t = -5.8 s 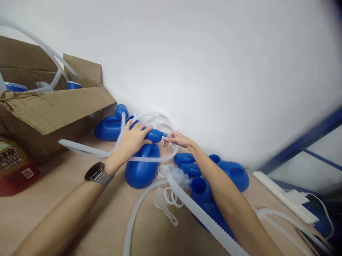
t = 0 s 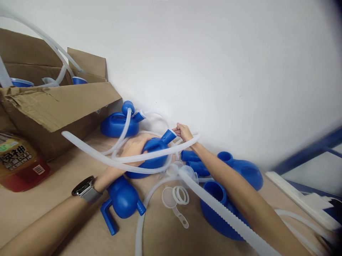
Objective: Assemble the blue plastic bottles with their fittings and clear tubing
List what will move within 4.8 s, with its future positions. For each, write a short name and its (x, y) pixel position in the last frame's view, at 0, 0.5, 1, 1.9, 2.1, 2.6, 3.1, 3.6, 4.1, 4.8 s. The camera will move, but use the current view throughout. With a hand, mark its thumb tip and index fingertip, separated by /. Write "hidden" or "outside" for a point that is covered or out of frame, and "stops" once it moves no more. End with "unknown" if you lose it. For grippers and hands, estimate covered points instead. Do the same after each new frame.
clear corrugated tube with cap: (119, 144) (119, 144) (119, 144) (119, 144) (119, 144) (119, 144) (80, 164) (70, 170) (75, 160) (64, 171)
white plastic ring: (173, 132) (170, 130) (187, 133) (185, 189) (194, 195) stops
right hand: (170, 123)/(172, 132) (165, 126)/(172, 134) (176, 123)/(181, 130) (177, 185)/(185, 184) (182, 176)/(170, 170) (139, 112)/(142, 109) (134, 116)/(134, 117) (130, 111)/(135, 117) (140, 103)/(141, 112) (160, 92)/(161, 102)

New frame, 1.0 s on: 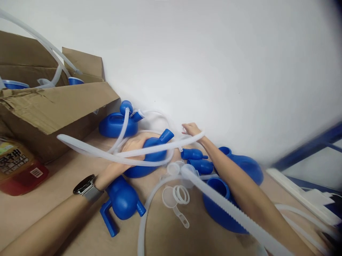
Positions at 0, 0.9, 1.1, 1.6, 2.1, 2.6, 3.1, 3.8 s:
clear corrugated tube with cap: (118, 143) (118, 143) (118, 143) (118, 143) (77, 165) (66, 172) (71, 161) (59, 174)
white plastic ring: (185, 131) (184, 187) (193, 192) stops
right hand: (174, 121)/(179, 128) (176, 184)/(184, 182) (180, 175)/(169, 169) (136, 111)/(139, 107) (132, 115)/(132, 116) (127, 110)/(132, 116) (137, 102)/(139, 110) (157, 90)/(159, 100)

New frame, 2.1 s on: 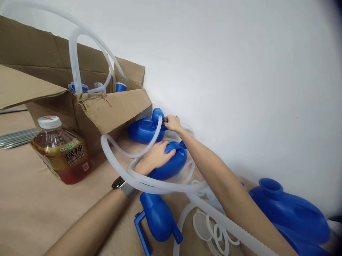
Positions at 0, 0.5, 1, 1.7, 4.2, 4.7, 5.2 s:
clear corrugated tube with cap: (118, 167) (114, 175) (120, 166) (116, 180) (120, 176) stops
white plastic ring: hidden hidden hidden (171, 123) (171, 122) (182, 112) (225, 204)
left hand: (175, 148)/(174, 143) (174, 147)/(169, 137) (172, 147)/(172, 143) (169, 146)/(173, 145) (170, 147)/(173, 147) (170, 148)/(172, 145) (171, 147)/(174, 146)
right hand: (163, 122)/(162, 124) (163, 118)/(165, 124) (173, 112)/(173, 120) (196, 103)/(196, 113) (168, 116)/(174, 123) (179, 106)/(188, 112) (234, 232)/(251, 233)

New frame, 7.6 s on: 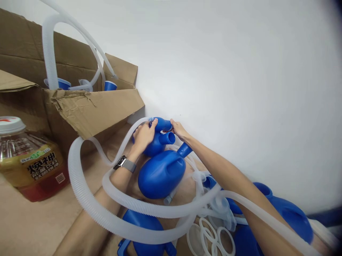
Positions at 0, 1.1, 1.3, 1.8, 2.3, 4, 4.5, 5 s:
clear corrugated tube with cap: (96, 213) (88, 220) (87, 219) (85, 216) (85, 219) hidden hidden hidden
white plastic ring: hidden hidden hidden hidden hidden (181, 130) outside hidden
clear lid with tab: (173, 126) (173, 128) (168, 128) (172, 131) (236, 170) (206, 245) stops
right hand: (170, 118)/(165, 127) (174, 131)/(173, 127) (165, 127)/(164, 128) (168, 128)/(169, 130) (239, 167)/(232, 170) (179, 121)/(181, 129) unknown

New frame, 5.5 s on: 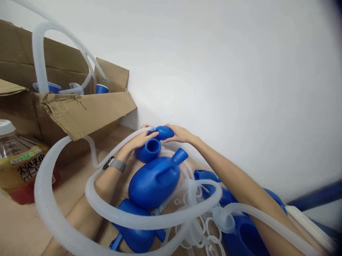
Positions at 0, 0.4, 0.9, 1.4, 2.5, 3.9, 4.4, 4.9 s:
blue funnel cup with handle: (164, 132) (164, 131) (164, 131) (172, 128) (180, 126) outside outside outside
blue plastic bottle: (148, 150) (148, 150) (148, 150) (148, 150) (154, 150) (156, 148) (153, 140) (153, 140)
clear corrugated tube with cap: (56, 228) (60, 227) (61, 229) hidden (69, 227) hidden hidden hidden
left hand: (159, 132)/(156, 133) (157, 129)/(156, 133) (156, 126)/(153, 131) (166, 129)/(164, 127) (166, 132)/(154, 136) (155, 149)/(154, 135) (149, 154)/(156, 146) (142, 165)/(153, 152)
right hand: (163, 142)/(162, 128) (161, 141)/(161, 127) (162, 140)/(162, 126) (170, 137)/(171, 122) (176, 136)/(183, 126) outside outside outside

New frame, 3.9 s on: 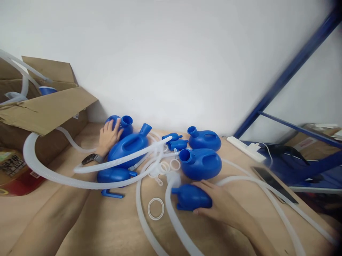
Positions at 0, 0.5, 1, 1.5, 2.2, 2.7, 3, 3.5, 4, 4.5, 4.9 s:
blue funnel cup with handle: (193, 198) (188, 198) (172, 189) (175, 192) stops
blue plastic bottle: (119, 127) (113, 122) stops
clear corrugated tube with cap: (120, 161) (120, 161) (120, 161) (120, 161) (120, 161) (120, 161) (119, 221) (114, 199) (86, 135) (59, 65) (54, 81)
clear corrugated tube with cap: (56, 178) (56, 178) (56, 178) (56, 178) (56, 178) (56, 178) (56, 178) (54, 201) (62, 182) (38, 148) (28, 157)
clear corrugated tube with cap: (177, 226) (204, 220) (195, 218) (227, 214) (229, 202) (223, 204) (234, 199) (241, 209) (234, 205) stops
left hand: (122, 130)/(119, 119) (121, 136)/(126, 128) (115, 144)/(122, 132) (109, 142)/(111, 138) unknown
right hand: (195, 210)/(190, 184) (189, 208)/(180, 182) (176, 189)/(173, 174) (190, 191)/(182, 173) (205, 190)/(191, 173) (191, 190)/(195, 175) (194, 187)/(201, 172) (201, 194)/(200, 200) (187, 188)/(180, 185) (169, 199)/(161, 201) (165, 195)/(161, 190)

